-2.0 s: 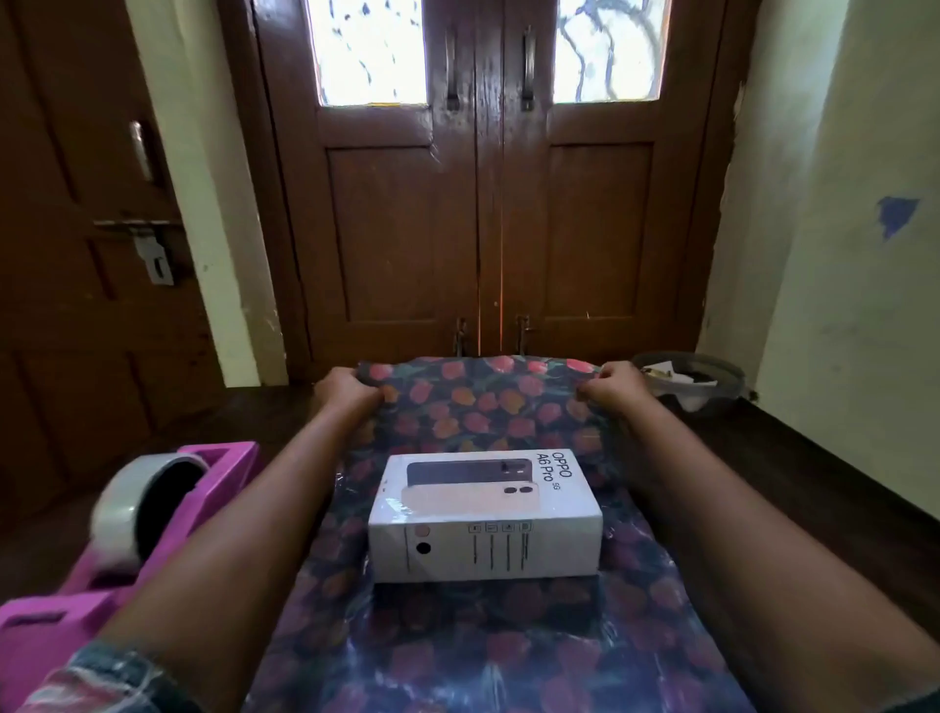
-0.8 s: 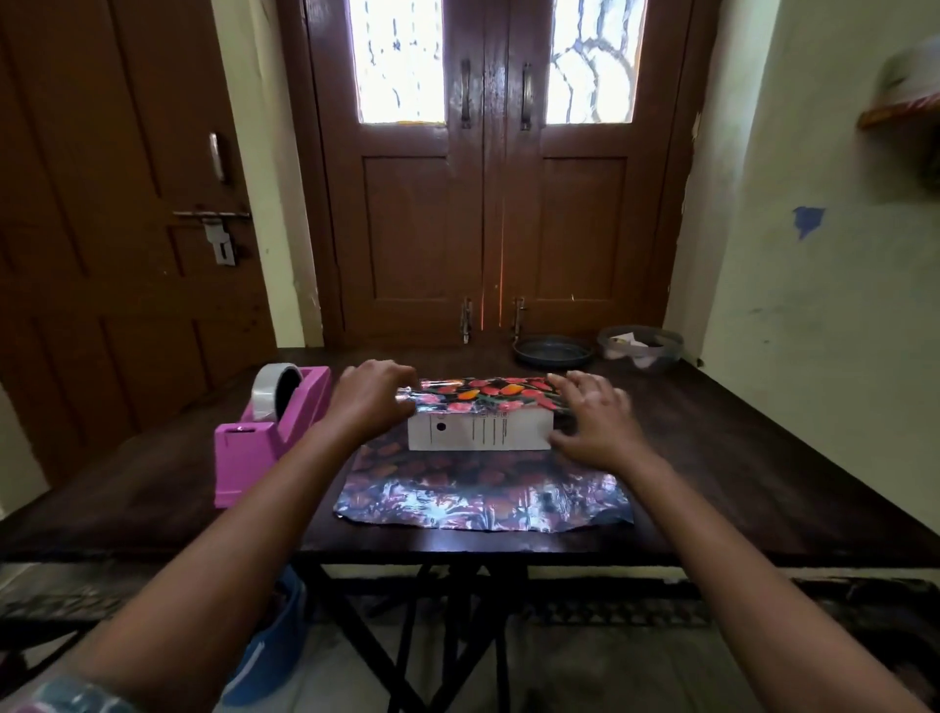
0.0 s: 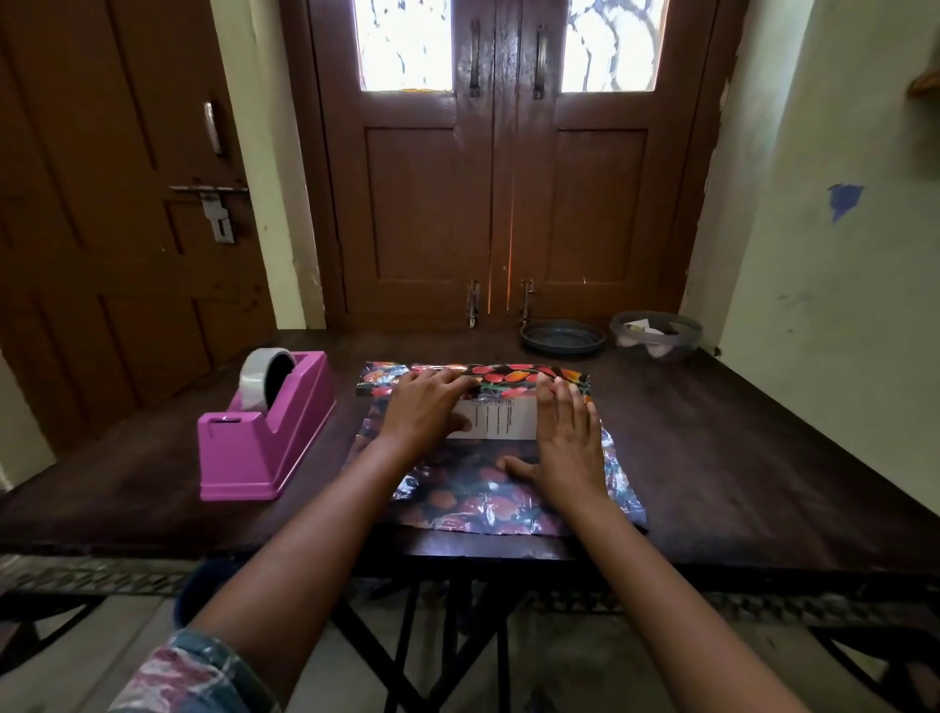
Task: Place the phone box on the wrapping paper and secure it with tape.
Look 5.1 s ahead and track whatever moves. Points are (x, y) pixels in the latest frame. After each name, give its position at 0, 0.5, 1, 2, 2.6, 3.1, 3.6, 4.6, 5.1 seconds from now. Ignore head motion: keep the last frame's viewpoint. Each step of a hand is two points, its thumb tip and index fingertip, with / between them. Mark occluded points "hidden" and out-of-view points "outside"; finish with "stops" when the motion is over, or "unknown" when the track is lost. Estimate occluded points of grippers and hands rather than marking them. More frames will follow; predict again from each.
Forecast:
left hand: (475, 415)/(478, 370) (460, 416)/(476, 366) (444, 416)/(467, 377) (419, 434)/(445, 397) (427, 443)/(446, 389) (458, 381)/(448, 379) (445, 420)/(454, 371) (244, 391)/(240, 405) (226, 371)/(239, 392)
right hand: (494, 450)/(545, 367) (490, 449)/(519, 346) (494, 437)/(508, 369) (490, 438)/(503, 373) (495, 438)/(508, 371) (497, 386)/(501, 372) (471, 435)/(486, 371) stops

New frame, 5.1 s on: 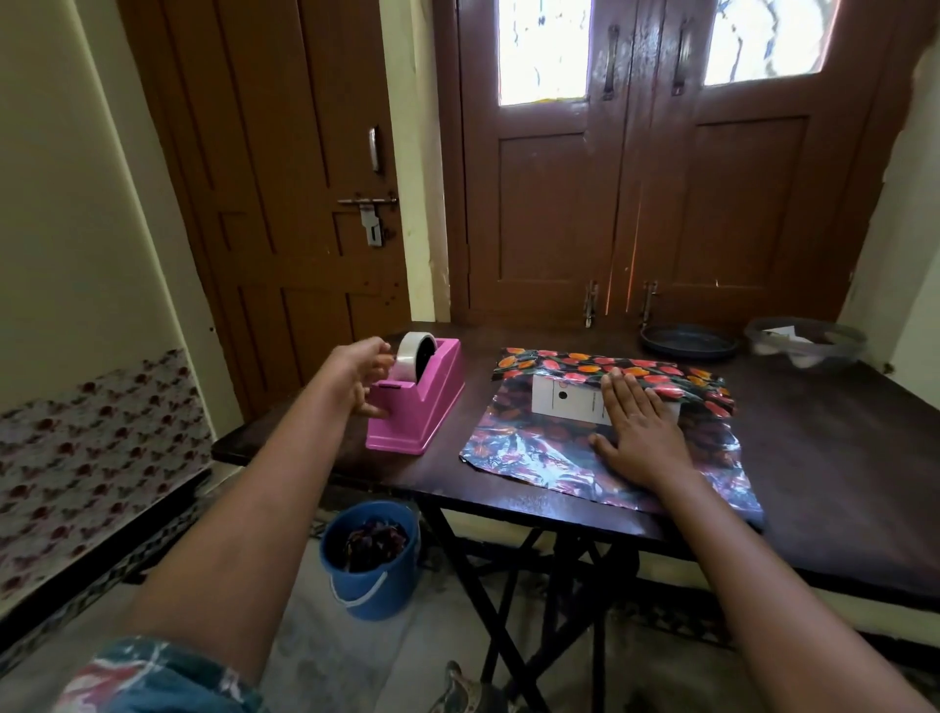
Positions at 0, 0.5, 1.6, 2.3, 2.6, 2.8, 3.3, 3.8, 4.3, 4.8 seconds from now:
piece of clear tape: hidden (392, 378) (372, 408) (594, 374) (600, 380) (601, 383) (591, 395) hidden hidden hidden
left hand: (393, 347)/(400, 365) (388, 373)/(382, 381) (376, 405)/(375, 417) (588, 371)/(589, 388) (593, 377)/(593, 394) (594, 371)/(590, 396) (586, 393)/(557, 404) (590, 397)/(599, 378) (565, 374)/(562, 365) (550, 379)/(558, 363)
right hand: (589, 426)/(607, 367) (588, 427)/(608, 368) (588, 426)/(609, 368) (583, 428)/(612, 367) (579, 429)/(618, 364) (580, 430)/(617, 364) (579, 431)/(616, 366) (579, 429)/(616, 366) (578, 430)/(614, 365) (584, 404)/(601, 363)

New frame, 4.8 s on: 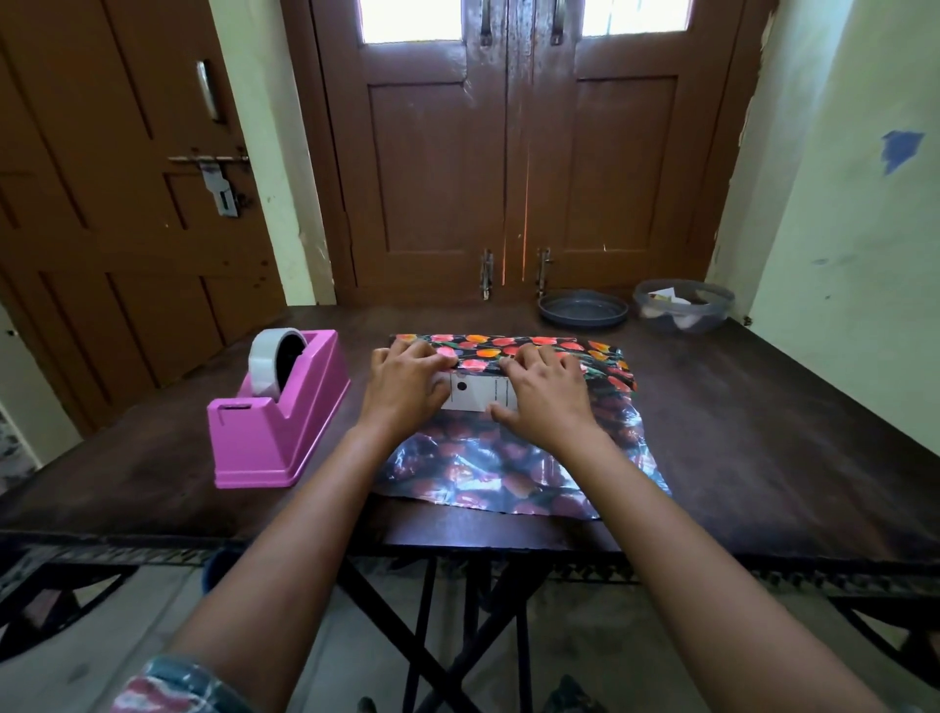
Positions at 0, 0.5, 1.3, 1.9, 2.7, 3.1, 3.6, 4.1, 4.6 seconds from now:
piece of clear tape: hidden hidden hidden hidden (238, 417) (226, 440) (441, 344) (451, 360) (441, 373)
left hand: (446, 370)/(454, 350) (436, 373)/(447, 350) (257, 378)/(242, 401) (234, 350)/(253, 372) (239, 424)/(237, 436) (230, 442)/(223, 455) (443, 341)/(443, 355) (454, 350)/(447, 355) (449, 379)/(424, 355)
right hand: (485, 396)/(501, 346) (446, 416)/(467, 347) stops

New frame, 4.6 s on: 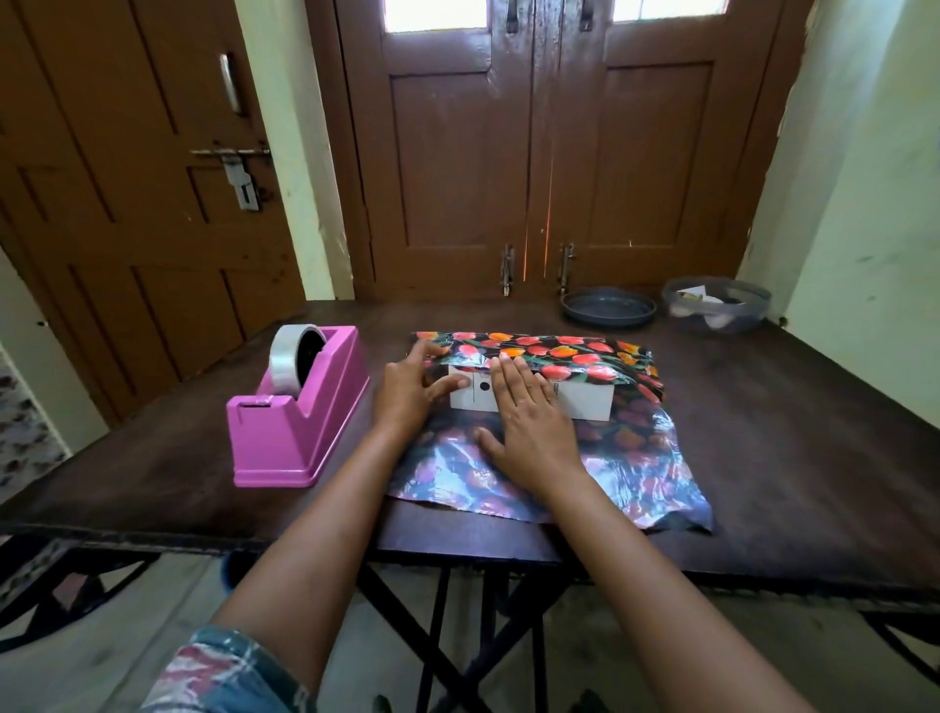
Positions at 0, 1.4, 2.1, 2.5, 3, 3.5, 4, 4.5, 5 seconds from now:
left hand: (472, 378)/(446, 354) (440, 353)/(440, 332) (468, 363)/(474, 362) (466, 362)/(476, 357) (420, 344)/(429, 337) (264, 369)/(248, 389) (272, 362)/(281, 381) (247, 387)/(246, 396) (254, 420)/(257, 437)
right hand: (471, 417)/(495, 348) (473, 415)/(496, 346) (556, 407)/(580, 341) (559, 427)/(587, 352) stops

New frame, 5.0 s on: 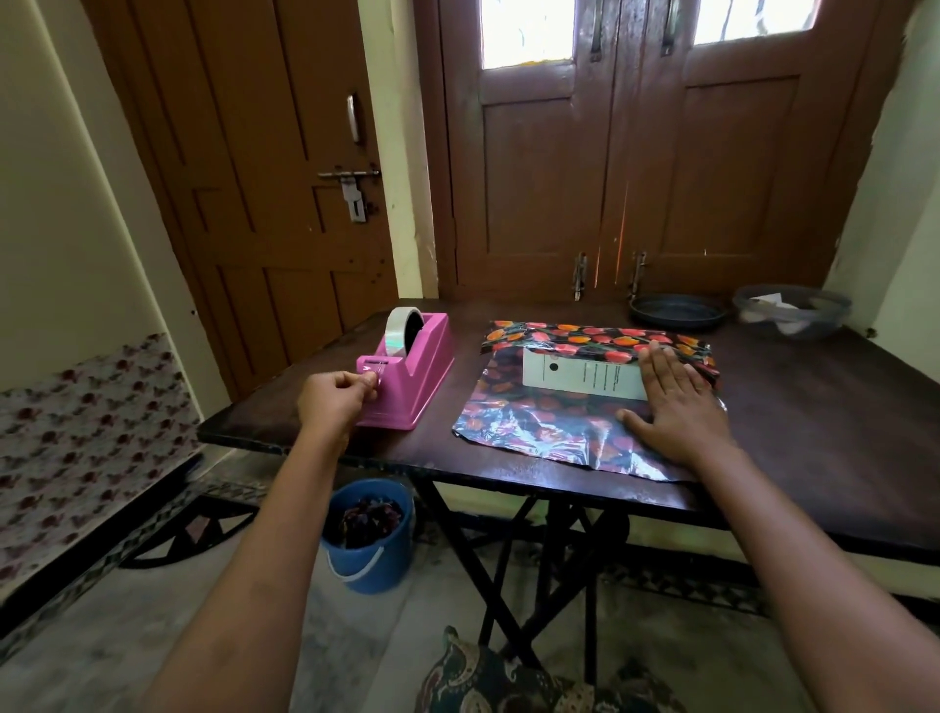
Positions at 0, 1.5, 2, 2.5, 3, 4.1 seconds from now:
piece of clear tape: (376, 375) (610, 342) (637, 353) (627, 364) hidden hidden
left hand: (375, 373)/(378, 384) (606, 342)/(607, 344) (628, 348)/(613, 344) (626, 353)/(589, 344) (630, 359)/(638, 330) (603, 348)/(603, 311)

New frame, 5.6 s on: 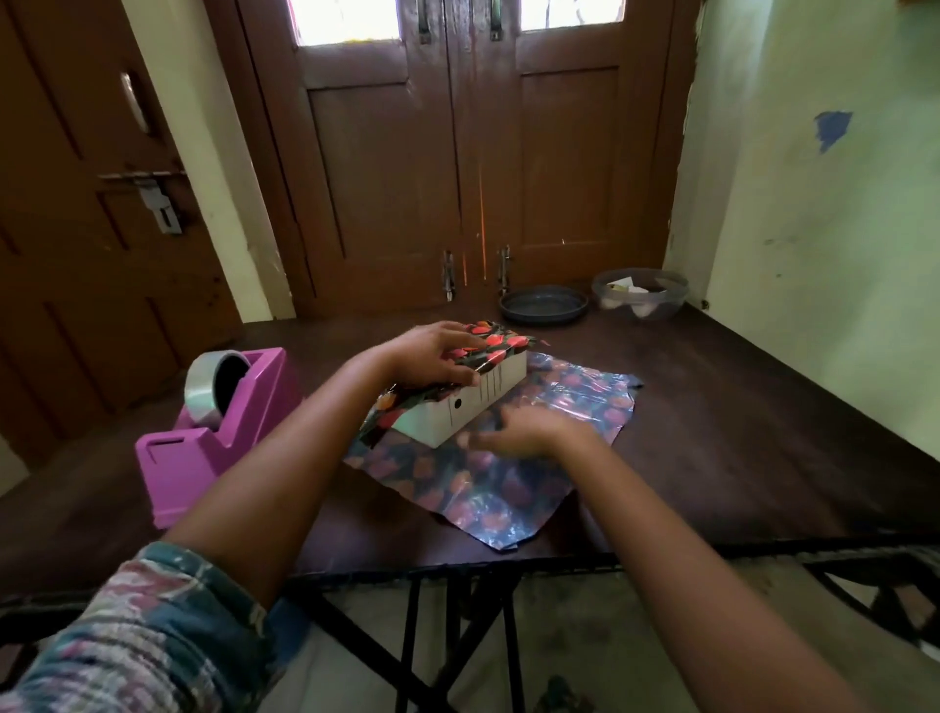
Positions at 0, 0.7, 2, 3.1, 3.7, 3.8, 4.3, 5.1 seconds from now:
tulip-print wrapping paper: (499, 434) (492, 427) (467, 432) (465, 418) (465, 423) (466, 435) (451, 445) (457, 420)
left hand: (480, 375)/(487, 345) (460, 377)/(469, 340) (428, 366)/(397, 373) (399, 353)/(397, 341) (388, 366)/(397, 353) (384, 384)/(397, 374) (387, 420)/(402, 405) (405, 418)/(404, 389)
right hand: (460, 439)/(489, 403) (542, 410)/(541, 392) (484, 374)/(492, 373) (510, 366)/(507, 334) (527, 348)/(526, 354) (531, 369)/(531, 374) (511, 456)/(502, 394) (457, 438)/(461, 361)

